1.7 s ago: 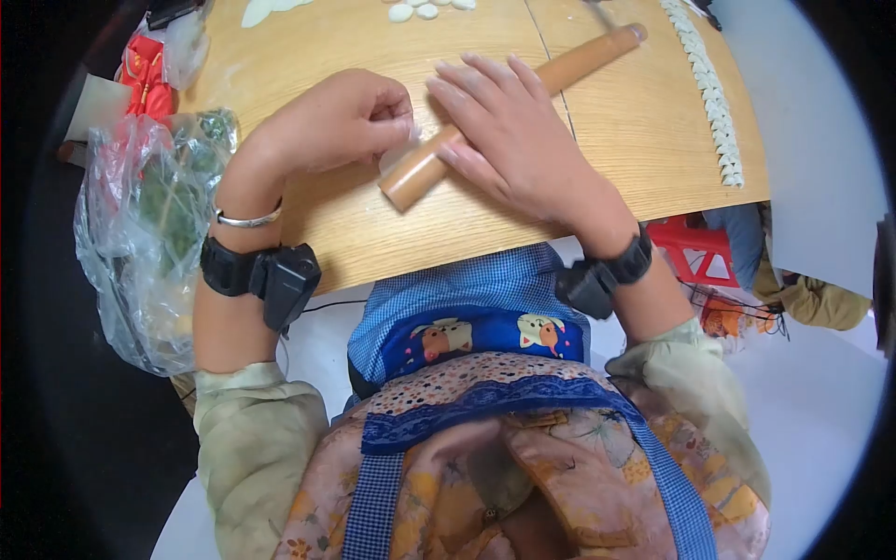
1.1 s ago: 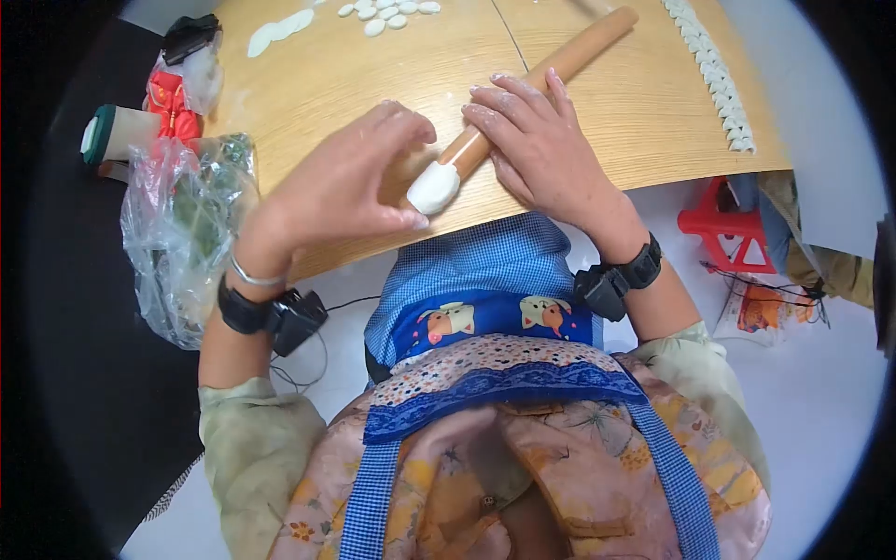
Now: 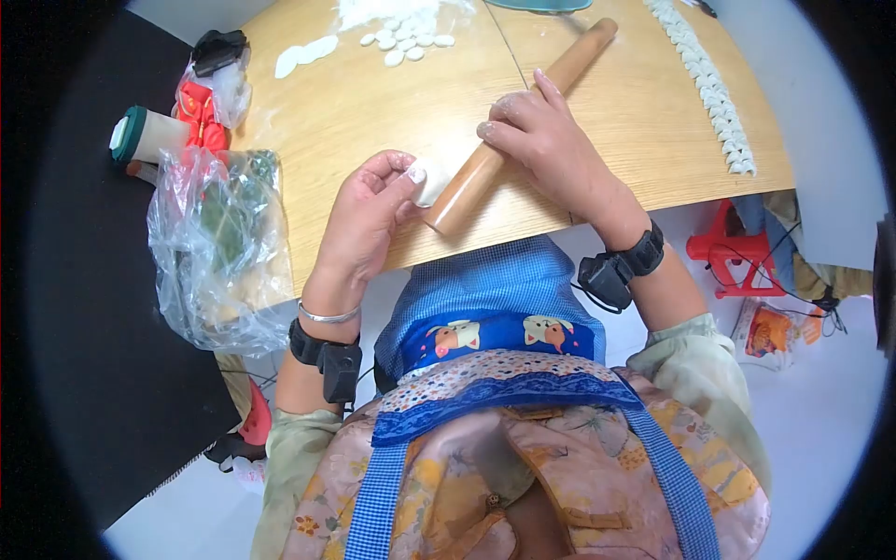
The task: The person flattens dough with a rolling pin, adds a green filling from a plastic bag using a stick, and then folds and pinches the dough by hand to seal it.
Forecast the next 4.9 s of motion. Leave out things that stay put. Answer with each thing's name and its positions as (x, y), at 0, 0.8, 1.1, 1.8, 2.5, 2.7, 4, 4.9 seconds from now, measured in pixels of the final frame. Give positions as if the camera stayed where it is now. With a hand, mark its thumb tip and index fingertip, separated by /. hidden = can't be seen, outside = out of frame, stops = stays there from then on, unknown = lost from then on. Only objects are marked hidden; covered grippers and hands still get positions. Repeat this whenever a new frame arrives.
wooden rolling pin: (524, 118) (607, 105) (619, 79) (631, 45) (606, 40) stops
white dough wrapper: (428, 182) (399, 169) (403, 172) (413, 172) (391, 156) (332, 227) (362, 60) (357, 51)
clear plastic bag of green filling: (220, 241) (220, 241) (220, 241) (220, 241) (220, 241) (220, 241) (414, 145) (395, 141)
thin wooden stick: hidden hidden hidden hidden hidden hidden (420, 77) (368, 110)
left hand: (418, 174)/(424, 168) (393, 165)/(413, 160) (400, 166)/(419, 163) (403, 153)/(428, 164) (369, 137)/(402, 147) (310, 208)/(344, 216) (346, 38)/(379, 46) (344, 32)/(375, 41)
right hand: (506, 144)/(488, 136) (586, 145)/(584, 138) (615, 117)/(608, 106) (644, 73)/(621, 43) (534, 84)/(520, 70) (431, 113)/(403, 90) (509, 67)/(480, 59) (411, 77)/(395, 72)

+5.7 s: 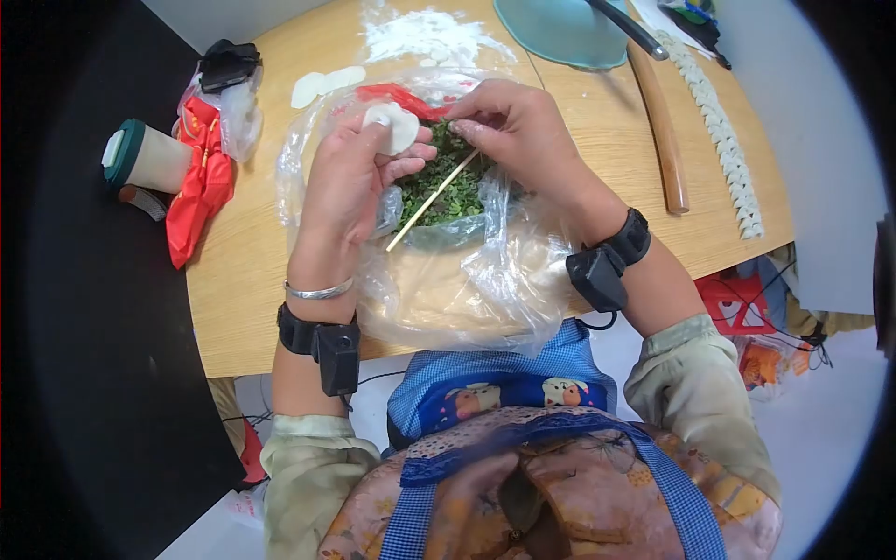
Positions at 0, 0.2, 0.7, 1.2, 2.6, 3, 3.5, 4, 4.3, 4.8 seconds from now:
white dough wrapper: (392, 127) (403, 130) (411, 133) (418, 139) (419, 138) (424, 141) (432, 147) (422, 140) stops
left hand: (383, 120)/(410, 115) (393, 123)/(418, 119) (390, 105)/(421, 118) (393, 110)/(428, 122) (411, 130)/(423, 114) (405, 135)/(431, 119) (407, 117)/(440, 124) (404, 115)/(429, 120) (407, 120)/(425, 117) (415, 127)/(429, 118)
right hand: (460, 127)/(451, 113) (465, 116)/(457, 107) (466, 111)/(459, 102) (468, 110)/(458, 103) (459, 130)/(450, 114) (453, 136)/(441, 122) (447, 138)/(443, 127) (480, 111)/(471, 99) (463, 136)/(449, 122) (462, 137)/(442, 120)

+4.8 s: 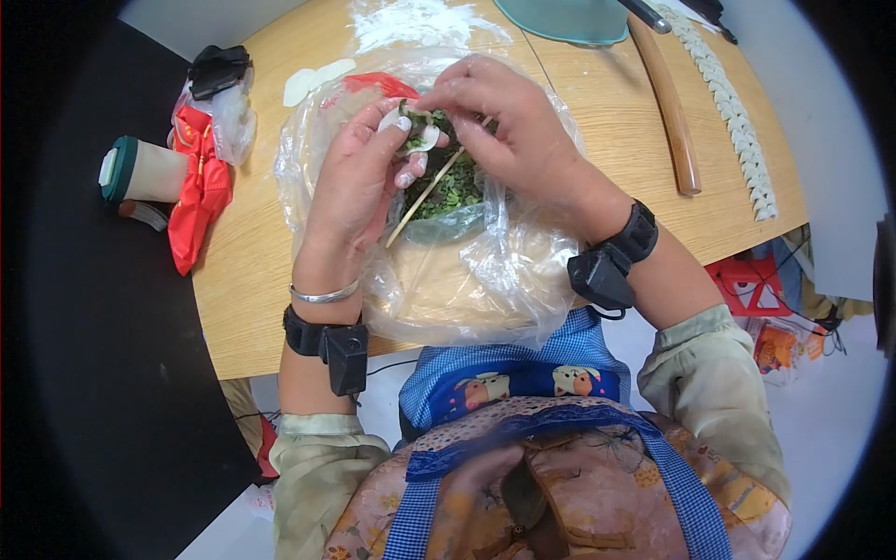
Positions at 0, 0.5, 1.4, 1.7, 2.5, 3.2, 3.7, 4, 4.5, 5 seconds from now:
white dough wrapper: (412, 130) (433, 145) (403, 128) (405, 128) (426, 144) (433, 123) (427, 121) (427, 123) (421, 114) (418, 111)
left hand: (403, 117)/(418, 107) (429, 134)/(450, 117) (403, 117)/(417, 106) (407, 114)/(425, 105) (423, 129)/(442, 125) (432, 124)/(443, 108) (426, 122)/(431, 102) (426, 122)/(433, 101) (416, 113)/(424, 105) (412, 105)/(423, 104)
right hand: (452, 125)/(430, 108) (447, 122)/(440, 113) (449, 151)/(437, 135) (440, 154)/(434, 143) (441, 139)/(437, 126) (466, 97)/(450, 78) (470, 127)/(434, 93) (472, 132)/(433, 104) (450, 131)/(444, 100) (443, 126)/(449, 107)

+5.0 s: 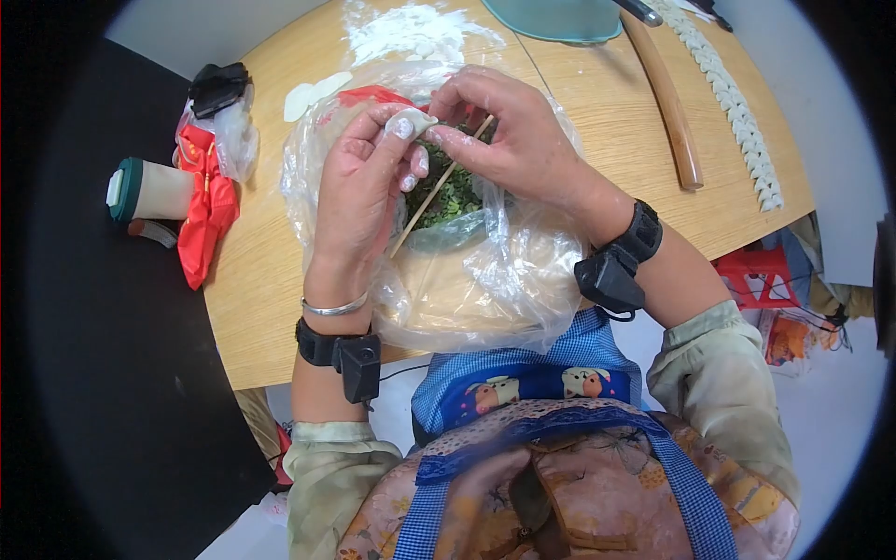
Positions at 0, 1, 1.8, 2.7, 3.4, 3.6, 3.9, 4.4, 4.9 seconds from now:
white dough wrapper: (412, 123) (411, 127) (416, 131) (419, 130) (423, 130) (426, 135) (432, 126) stops
left hand: (405, 117)/(416, 116) (404, 120)/(415, 115) (416, 128)/(419, 113) (419, 130)/(416, 113) (423, 135)/(413, 115) stops
right hand: (437, 137)/(442, 117) (437, 127)/(437, 118) (437, 131)/(435, 119) (444, 102)/(434, 99) (438, 127)/(437, 115) (439, 133)/(436, 121) (442, 119)/(440, 113) stops

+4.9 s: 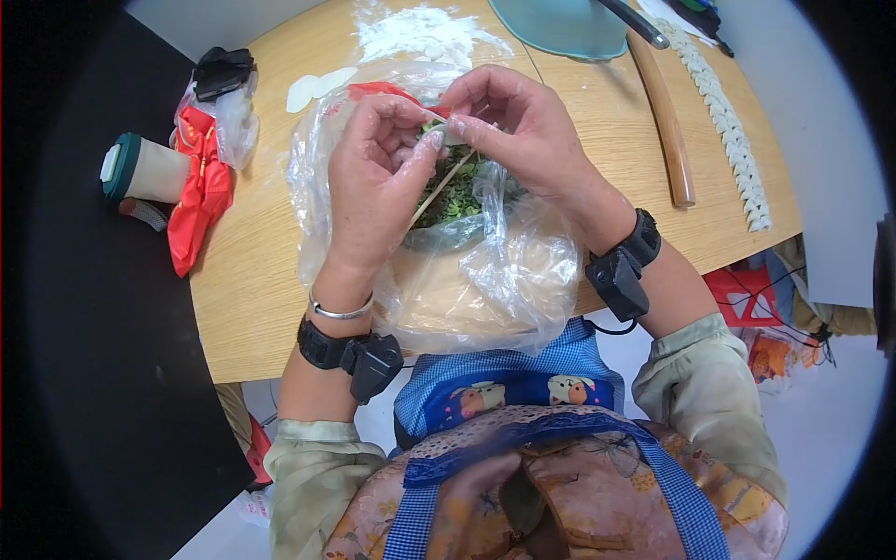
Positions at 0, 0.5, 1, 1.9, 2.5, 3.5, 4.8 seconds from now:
white dough wrapper: (445, 132) (453, 116) (439, 107) (429, 122) (426, 126) (408, 115) (426, 125)
left hand: (437, 136)/(420, 112) (426, 131)/(408, 112) (446, 135)/(437, 107) (426, 129)/(438, 112) (440, 135)/(436, 108) (410, 116)/(417, 104) (433, 132)/(436, 114)
right hand: (451, 125)/(446, 111) (460, 104)/(458, 101) (455, 111)/(448, 98) (463, 121)/(448, 100) (460, 129)/(448, 113) (462, 131)/(464, 121) (449, 144)/(456, 135)

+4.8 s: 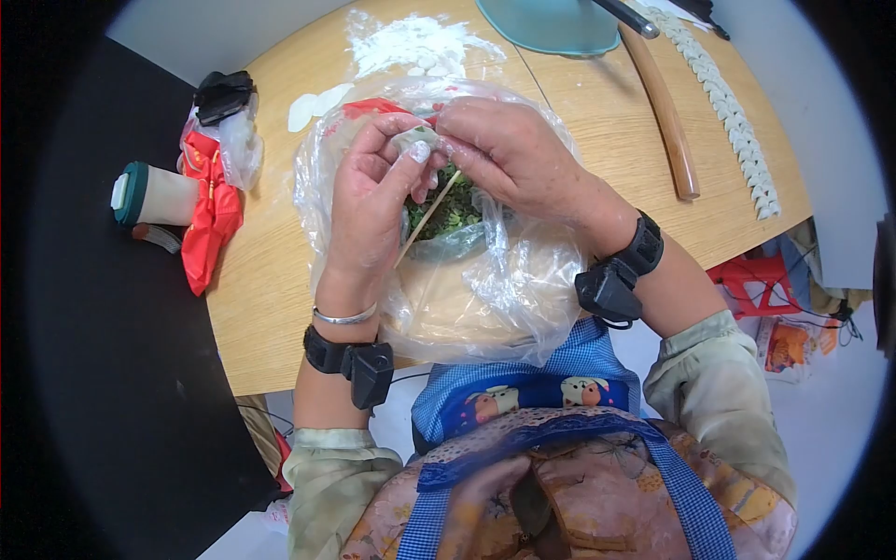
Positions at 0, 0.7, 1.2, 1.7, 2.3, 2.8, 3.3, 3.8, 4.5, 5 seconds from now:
white dough wrapper: (416, 140) (425, 147) (423, 149) (432, 159) (444, 162) (441, 159) (437, 154) (432, 150) (421, 142) (415, 147)
left hand: (423, 146)/(425, 128) (427, 154)/(429, 131) (430, 156)/(428, 130) (449, 171)/(446, 146) (445, 176)/(449, 153) (443, 165)/(445, 149) (438, 158)/(443, 148) (428, 147)/(434, 135) (417, 142)/(429, 129) (422, 148)/(424, 132)
right hand: (439, 157)/(447, 147) (441, 172)/(462, 146) (441, 176)/(448, 139) (450, 167)/(457, 150) (448, 150)/(461, 145) (449, 128)/(454, 131) (445, 138)/(456, 136) (447, 133)/(455, 136) (440, 136)/(455, 146) (439, 148)/(453, 152)

